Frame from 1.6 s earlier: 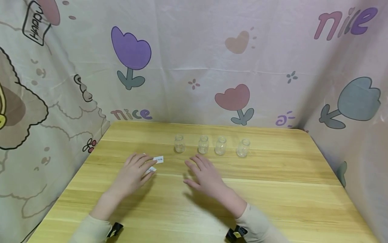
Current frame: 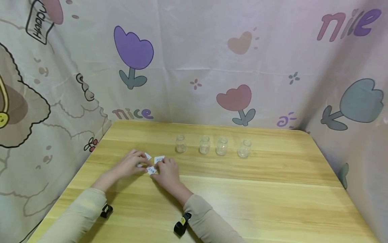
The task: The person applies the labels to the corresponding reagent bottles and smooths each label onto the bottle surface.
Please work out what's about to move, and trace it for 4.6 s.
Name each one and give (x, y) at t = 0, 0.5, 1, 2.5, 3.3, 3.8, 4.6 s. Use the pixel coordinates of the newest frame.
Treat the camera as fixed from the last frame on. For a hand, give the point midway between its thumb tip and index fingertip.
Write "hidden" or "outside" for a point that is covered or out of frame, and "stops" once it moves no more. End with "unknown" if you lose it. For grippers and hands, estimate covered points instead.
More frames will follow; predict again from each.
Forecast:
white handwritten label: (152, 171) (151, 171) (155, 173) (190, 155) (193, 154) (194, 155) hidden
left hand: (144, 170) (144, 172) (146, 173) (181, 152) (184, 155) (188, 158) (189, 158)
right hand: (148, 174) (148, 175) (154, 173) (188, 158) (192, 155) stops

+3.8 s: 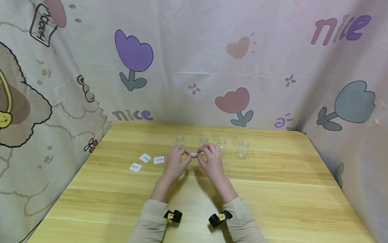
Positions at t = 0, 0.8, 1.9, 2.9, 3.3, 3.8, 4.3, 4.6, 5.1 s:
translucent label backing paper: hidden hidden hidden hidden hidden hidden (190, 151) (189, 150) (183, 145)
left hand: (187, 157) (188, 158) (187, 153) (188, 155) (189, 156) (186, 155) (183, 153) (181, 152) (176, 150)
right hand: (193, 154) (192, 155) (190, 152) (189, 154) (191, 154) (196, 152) (199, 151) stops

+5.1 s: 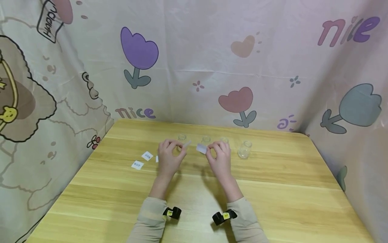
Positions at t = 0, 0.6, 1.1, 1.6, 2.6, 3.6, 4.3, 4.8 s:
translucent label backing paper: (186, 144) (170, 141) (153, 154) (140, 175) (137, 179) stops
left hand: (179, 149) (161, 146) (142, 159) (130, 177) (132, 159) (179, 149) (189, 153) (193, 152)
right hand: (204, 150) (204, 150) (202, 148) (200, 150) (198, 151) stops

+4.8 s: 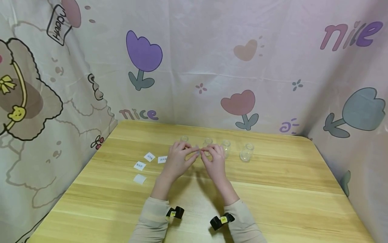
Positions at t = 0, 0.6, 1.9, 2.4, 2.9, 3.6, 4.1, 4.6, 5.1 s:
white handwritten label: (199, 153) (198, 150) (188, 153) (185, 154) (184, 151) stops
left hand: (195, 154) (192, 151) (179, 153) (177, 152) (176, 150) stops
right hand: (197, 152) (197, 152) (187, 154) stops

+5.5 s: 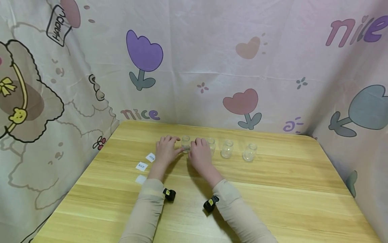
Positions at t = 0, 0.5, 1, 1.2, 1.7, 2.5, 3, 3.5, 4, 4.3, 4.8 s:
left hand: (178, 145) (179, 144) (179, 145) (178, 145) (178, 145) (177, 145) (177, 145) (176, 144) (163, 144) (154, 147) (144, 156)
right hand: (187, 150) (186, 147) (187, 147) (187, 147) (188, 146) (187, 147) (187, 146) (185, 147) (186, 146) (185, 146) (176, 154)

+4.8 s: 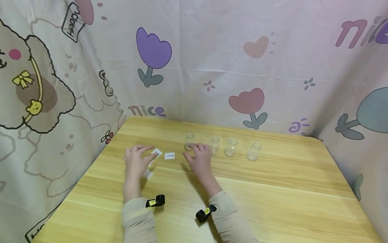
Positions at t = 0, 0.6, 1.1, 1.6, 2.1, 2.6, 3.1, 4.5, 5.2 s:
white handwritten label: (170, 156) (170, 156) (170, 156) (170, 157) (170, 157) (170, 158) (172, 155) (201, 144) (200, 145)
left hand: (150, 151) (163, 155) (161, 156) (163, 158) (163, 159) (164, 160) (164, 154) (193, 148) (196, 150)
right hand: (181, 151) (171, 155) (169, 158) (168, 159) (168, 159) (169, 160) (171, 157) (199, 149) (198, 149)

